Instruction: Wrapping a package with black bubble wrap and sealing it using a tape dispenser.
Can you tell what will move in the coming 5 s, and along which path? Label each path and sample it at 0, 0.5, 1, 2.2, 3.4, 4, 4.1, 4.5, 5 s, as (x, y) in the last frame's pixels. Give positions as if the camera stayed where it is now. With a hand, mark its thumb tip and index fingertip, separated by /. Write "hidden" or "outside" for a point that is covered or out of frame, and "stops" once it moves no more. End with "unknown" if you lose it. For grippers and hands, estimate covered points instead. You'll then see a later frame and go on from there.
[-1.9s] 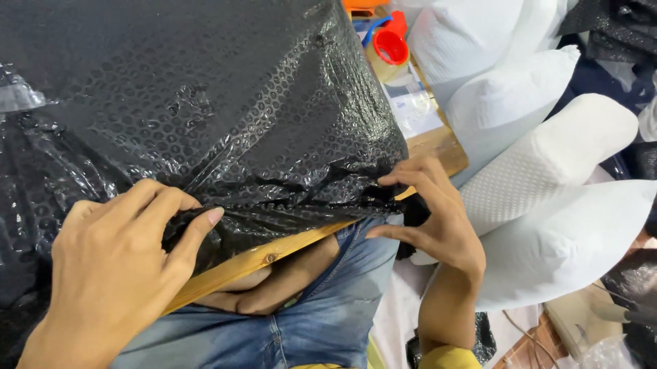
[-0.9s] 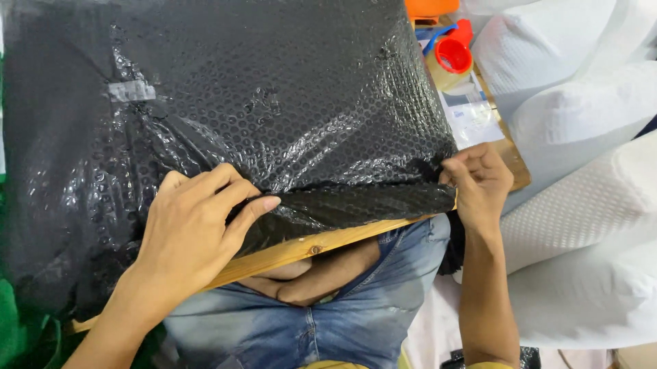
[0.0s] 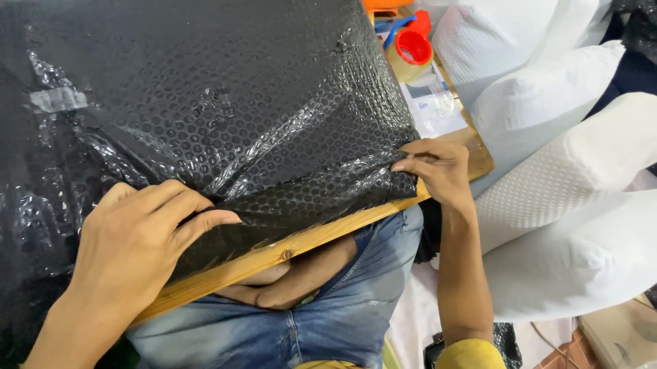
black bubble-wrapped package: (180, 118) (185, 115) (188, 113) (181, 117) (185, 123) (183, 128) (182, 126) (188, 125) (183, 134)
left hand: (231, 216)/(204, 215) (229, 200)/(201, 211) (228, 198)/(200, 211) (229, 199)/(201, 214) (228, 228)/(175, 220) (172, 235)/(110, 246) (167, 232)/(104, 248) (164, 221)/(117, 219) (246, 232)/(237, 207)
right hand: (394, 166)/(403, 155) (402, 210)/(426, 177) (411, 199)/(423, 196) (405, 177)/(415, 180) (250, 164)/(283, 169) (252, 162)/(289, 172) (255, 162)/(290, 171) (248, 156)/(282, 164) (252, 152)/(286, 164)

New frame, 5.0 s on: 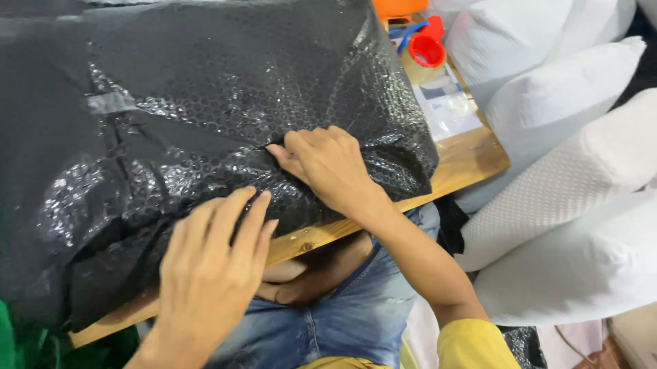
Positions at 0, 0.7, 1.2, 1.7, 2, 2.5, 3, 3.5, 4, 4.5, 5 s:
black bubble-wrapped package: (210, 133) (226, 131) stops
red and blue tape dispenser with tape roll: (424, 53) (424, 53) (419, 48) (419, 48) (420, 49) (448, 87) (464, 120) (447, 143) (447, 145) (482, 128) (488, 123)
left hand: (267, 218)/(259, 195) (302, 214)/(281, 180) (313, 215)/(288, 177) (306, 222)/(283, 185) (304, 226)/(281, 191) (299, 231)/(276, 195) (297, 235)/(271, 199) (307, 224)/(283, 186) (309, 221)/(284, 185) (313, 213)/(291, 175) (316, 213)/(295, 176)
right hand: (272, 149)/(302, 160) (392, 81)/(396, 85) (422, 47)/(442, 66) (431, 41)/(432, 52) (443, 72)/(430, 64) (450, 112)/(448, 100) (466, 126)/(464, 111) (427, 121)/(432, 126) (438, 120)/(441, 129) (442, 126)/(436, 127) (447, 120)/(440, 126)

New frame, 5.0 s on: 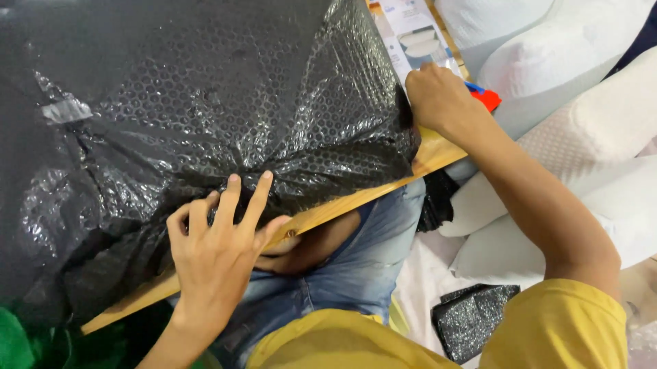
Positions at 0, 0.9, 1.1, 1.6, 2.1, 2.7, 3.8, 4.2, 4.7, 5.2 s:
red and blue tape dispenser with tape roll: (476, 98) (445, 117) (446, 112) (451, 111) (448, 109) (447, 107) (450, 110) (449, 109) (450, 110) (445, 114)
left hand: (290, 214)/(266, 178) (290, 216)/(266, 179) (290, 216)/(264, 176) (288, 216)/(263, 175) (287, 217)/(263, 176) (287, 217)/(262, 174) (286, 220)/(264, 180) (284, 222)/(262, 179) (273, 212)/(261, 178) (273, 213)/(263, 184)
right hand: (433, 97)/(426, 103) (463, 93)/(457, 106) (458, 110)/(450, 115) (433, 134)/(421, 115) (432, 130)/(427, 123) (439, 133)/(437, 126) (438, 131)/(439, 122) (445, 125)/(439, 125) (445, 132)/(440, 129) (416, 106)/(414, 82)

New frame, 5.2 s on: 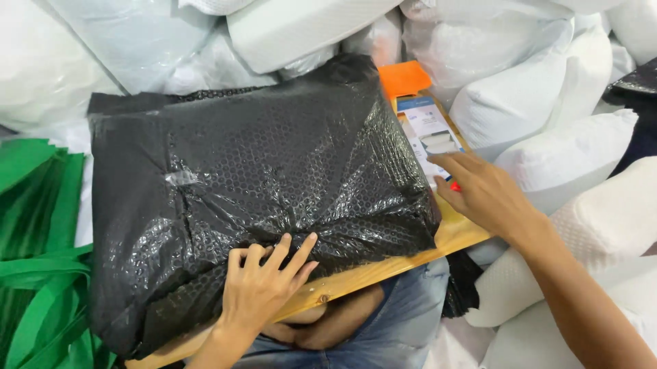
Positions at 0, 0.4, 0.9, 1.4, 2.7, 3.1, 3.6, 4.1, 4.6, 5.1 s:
black bubble-wrapped package: (251, 190) (254, 173) (248, 176) (239, 175) (267, 157) stops
left hand: (317, 261)/(313, 235) (306, 228)/(306, 206) (306, 224)/(301, 207) (301, 217)/(296, 209) (304, 214)/(301, 207) (304, 215)/(300, 207) (304, 215)/(300, 206) (304, 214)/(303, 203) stops
right hand: (434, 184)/(432, 166) (334, 163)/(343, 129) (335, 163)/(340, 130) (340, 157)/(346, 129) (461, 204)/(459, 201) (456, 205)/(457, 200) (463, 196)/(456, 199) (464, 193)/(453, 198) (462, 201)/(456, 191) (452, 199)/(453, 199)

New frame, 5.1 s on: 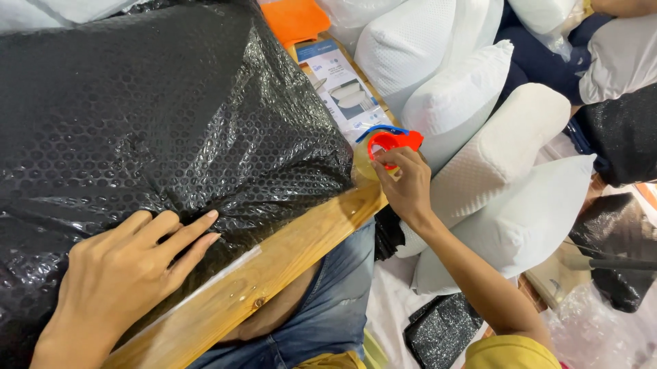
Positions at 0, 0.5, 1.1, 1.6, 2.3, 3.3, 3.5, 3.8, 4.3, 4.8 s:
small strip of clear tape: hidden hidden hidden hidden hidden (320, 196) (234, 248) (210, 255) (194, 230) (187, 222)
left hand: (208, 228)/(207, 213) (207, 229)/(205, 214) (207, 232)/(205, 216) (205, 232)/(205, 216) (205, 230)/(204, 215) (183, 246)/(203, 218) (175, 248)/(200, 220) (163, 241)/(180, 225) (150, 245)/(159, 245) (144, 245)/(146, 248)
right hand: (375, 162)/(376, 163) (374, 160)/(374, 159) (376, 159)/(373, 163) (372, 162)/(371, 166) (367, 174)/(366, 170) (328, 209)/(336, 205) (235, 243)/(239, 239) (196, 252)/(189, 244) (186, 230)/(180, 219) (175, 219)/(170, 208)

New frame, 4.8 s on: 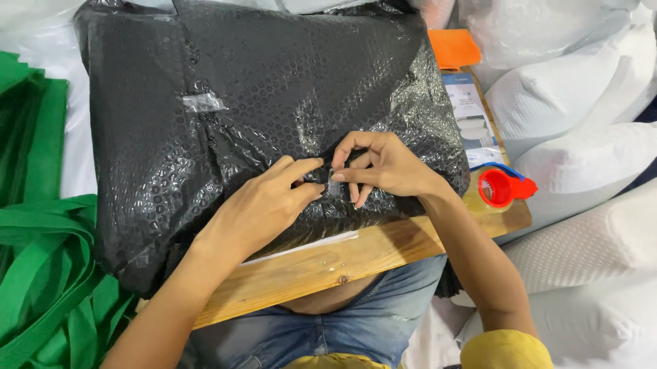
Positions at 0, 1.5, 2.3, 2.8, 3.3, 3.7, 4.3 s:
black bubble-wrapped package: (272, 125) (272, 125) (272, 125) (272, 125) (272, 125) (272, 125) (310, 141)
small strip of clear tape: (334, 186) (327, 180) (329, 180) (332, 181) (350, 182) stops
left hand: (315, 189)/(310, 193) (316, 184)/(317, 189) (316, 184)/(321, 172) (316, 188)/(321, 172) (326, 195)/(340, 176) (333, 194)/(343, 170) (141, 160)/(116, 161)
right hand: (337, 178)/(334, 169) (333, 187)/(329, 170) (330, 174)/(329, 161) (329, 165)/(334, 155) (404, 183)/(420, 175) (390, 217)/(408, 173) (454, 117)/(447, 117)

